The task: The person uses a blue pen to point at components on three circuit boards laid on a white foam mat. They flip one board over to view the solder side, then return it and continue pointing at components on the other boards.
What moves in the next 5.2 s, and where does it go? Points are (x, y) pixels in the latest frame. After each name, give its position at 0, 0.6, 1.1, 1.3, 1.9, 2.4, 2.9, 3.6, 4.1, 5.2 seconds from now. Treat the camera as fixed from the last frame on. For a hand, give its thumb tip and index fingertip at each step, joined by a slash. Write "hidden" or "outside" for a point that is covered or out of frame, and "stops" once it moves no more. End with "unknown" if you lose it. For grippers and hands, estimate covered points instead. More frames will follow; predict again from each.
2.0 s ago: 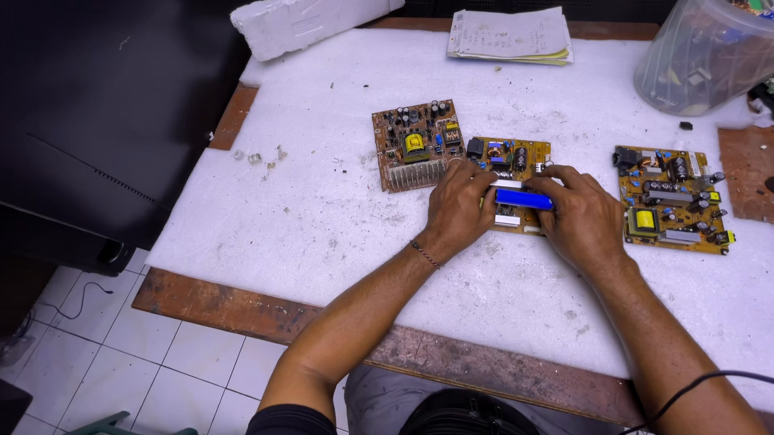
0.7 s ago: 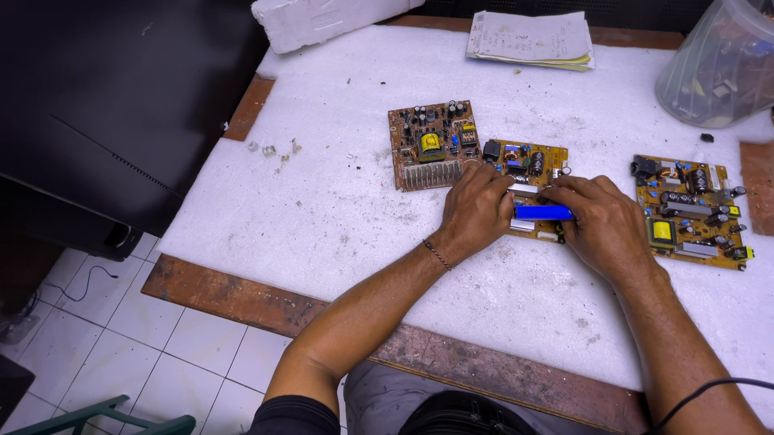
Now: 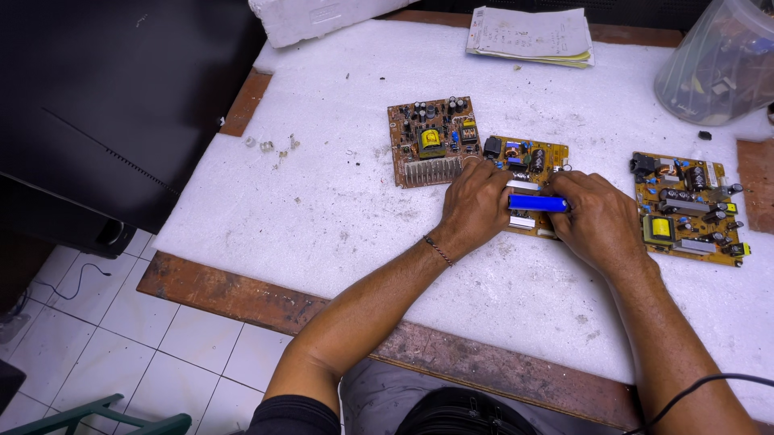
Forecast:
left hand: (506, 190)/(507, 184) (491, 189)/(498, 183) (492, 188)/(488, 193) (492, 188)/(488, 191) (490, 186)/(488, 187) (488, 192)/(495, 178) (493, 189)/(493, 181) (505, 185)/(492, 191) (496, 188)/(489, 192) (490, 185)/(488, 192)
right hand: (560, 214)/(551, 194) (569, 215)/(560, 196) (572, 209)/(573, 202) (570, 211)/(572, 199) (575, 213)/(580, 207) (571, 212)/(578, 208) (572, 211)/(577, 204) stops

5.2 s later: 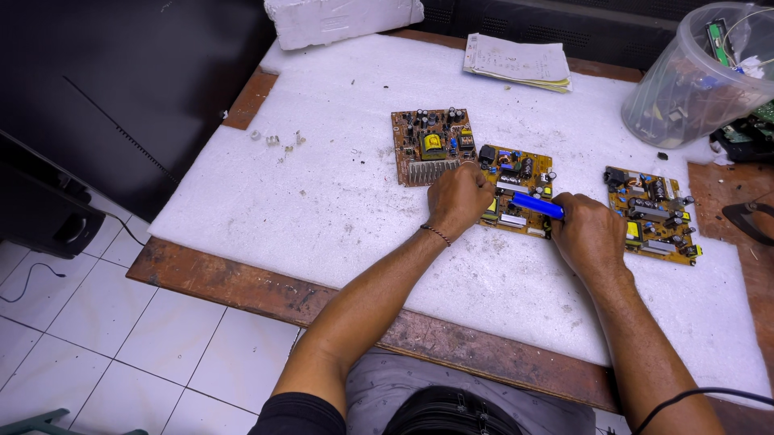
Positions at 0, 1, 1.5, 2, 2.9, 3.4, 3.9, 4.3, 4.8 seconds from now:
blue pen: (538, 205) (548, 202) (536, 208) (579, 193) (548, 196) (540, 208) (557, 205) (533, 221) (518, 244)
left hand: (487, 186)/(484, 193) (487, 184)/(484, 190) (484, 185)/(483, 191) (489, 179)/(490, 176) (501, 190)/(502, 188) stops
right hand: (556, 215)/(558, 207) (562, 207)/(562, 197) (560, 215)/(558, 206) (600, 203)/(592, 187) (574, 194)/(562, 176) (571, 204)/(554, 180) (581, 205)/(571, 194) (550, 213)/(543, 203) (528, 223)/(534, 225)

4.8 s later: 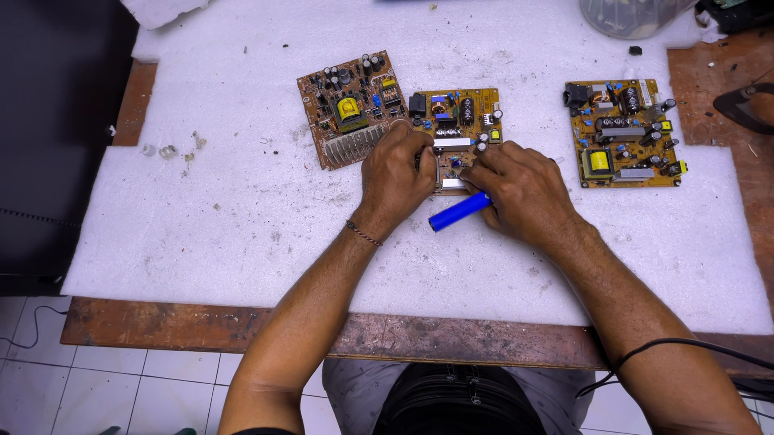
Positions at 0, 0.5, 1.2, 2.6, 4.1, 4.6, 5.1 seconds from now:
left hand: (425, 152)/(431, 146) (432, 153)/(439, 149) (440, 153)/(452, 157) (442, 164)/(442, 164) (438, 162)/(442, 165) (437, 172)/(440, 177) (436, 172)/(441, 178)
right hand: (466, 184)/(474, 185) (463, 190)/(468, 168) (474, 187)/(467, 163) (473, 191)/(473, 176) (482, 188)/(470, 168) (475, 186)/(470, 171) (471, 188)/(470, 171)

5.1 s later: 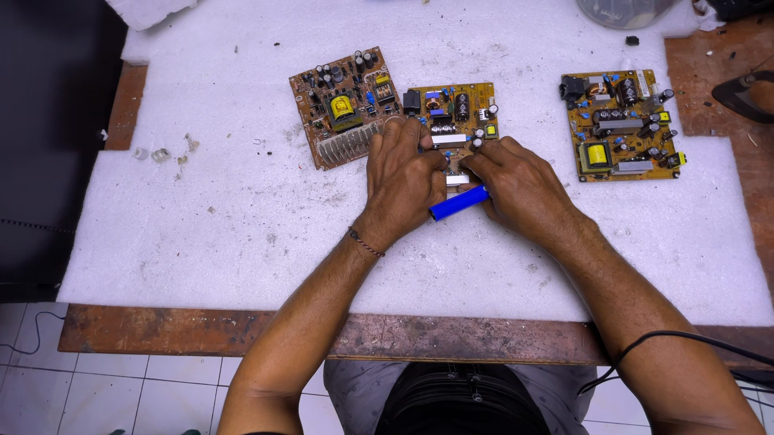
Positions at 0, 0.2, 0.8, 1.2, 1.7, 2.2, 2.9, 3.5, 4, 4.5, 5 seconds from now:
blue pen: (460, 203) (462, 204) (462, 204) (462, 206) (461, 206) (472, 197) (498, 172) (512, 151) (494, 166) (480, 184) (483, 182)
left hand: (432, 169)/(437, 176) (435, 170)/(438, 176) (435, 173)/(441, 176) (434, 168)/(441, 177) (433, 167)/(443, 178) (412, 154)/(427, 162) (435, 173)/(435, 179) (436, 157)/(444, 156) (446, 161)/(446, 156) (443, 160)/(447, 157) (423, 151)/(434, 155)
right hand: (468, 184)/(467, 167) (470, 184)/(470, 168) (467, 182)/(468, 169) (464, 181)/(468, 174) (460, 182)/(468, 178) (479, 185)/(476, 161) (489, 146)/(491, 144) (512, 131)/(509, 129) (516, 154)/(499, 154) (499, 172)/(493, 168) (495, 166)/(492, 163)

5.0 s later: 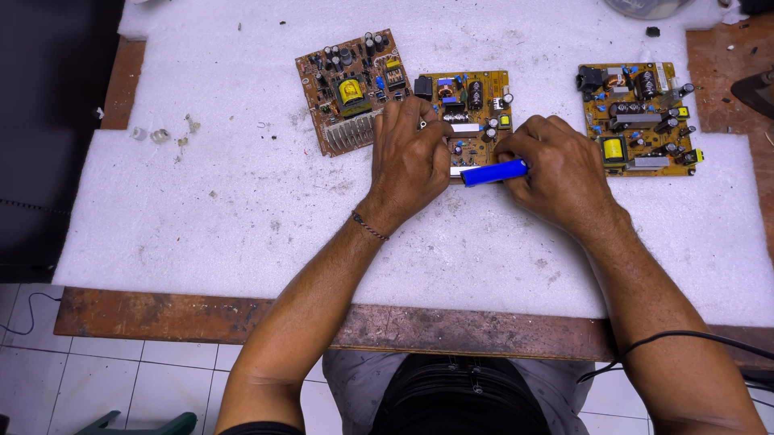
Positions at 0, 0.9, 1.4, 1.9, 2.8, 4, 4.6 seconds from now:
blue pen: (495, 173) (476, 188) (490, 176) (486, 178) (481, 181) stops
left hand: (435, 138)/(446, 144) (428, 135)/(441, 137) (428, 125)/(433, 112) (434, 130)/(435, 116) (428, 128)/(431, 112) (422, 127)/(430, 127) (407, 123)/(419, 116)
right hand: (508, 157)/(505, 154) (491, 169)/(495, 161) (496, 153)/(504, 151) (496, 158)/(498, 155) (494, 161)/(497, 160) (495, 168)/(496, 158) (499, 169)/(493, 161)

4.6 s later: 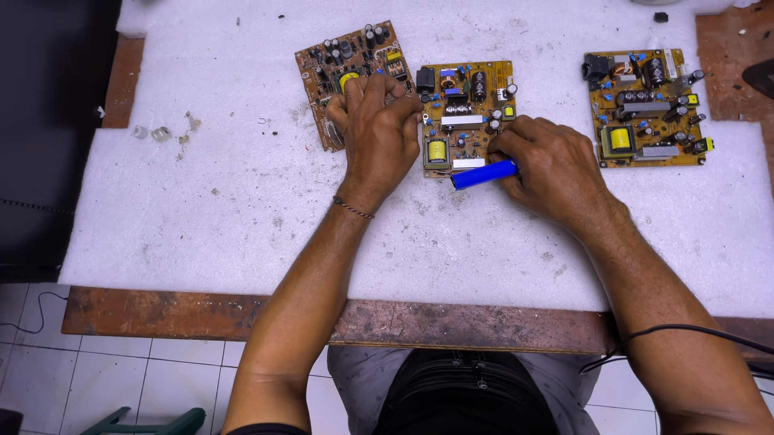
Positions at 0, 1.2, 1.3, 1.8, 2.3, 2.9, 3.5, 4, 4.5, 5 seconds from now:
blue pen: (484, 174) (483, 174) (484, 174) (483, 175) (483, 174) (480, 195) (521, 146) (472, 170) (502, 151) (507, 167)
yellow circuit board with silver heatsinks: (469, 118) (469, 118) (469, 118) (469, 118) (469, 118) (468, 118) (494, 107) (496, 108) (511, 107) (496, 131)
left hand: (409, 116)/(421, 108) (409, 134)/(422, 134) (407, 128)/(429, 127) (412, 127)/(435, 129) (417, 121)/(428, 137) (424, 124)/(436, 126) (445, 149)/(467, 138) (428, 124)/(451, 109) (412, 113)/(443, 82) (428, 134)/(449, 115)
right hand: (503, 162)/(496, 154) (503, 163)/(496, 154) (502, 162)/(496, 152) (498, 160)/(498, 152) (500, 160)/(495, 152) (475, 169)/(481, 157) (546, 138)/(539, 118) (502, 171)/(500, 131) (529, 163)/(524, 128) (531, 178)/(525, 139)

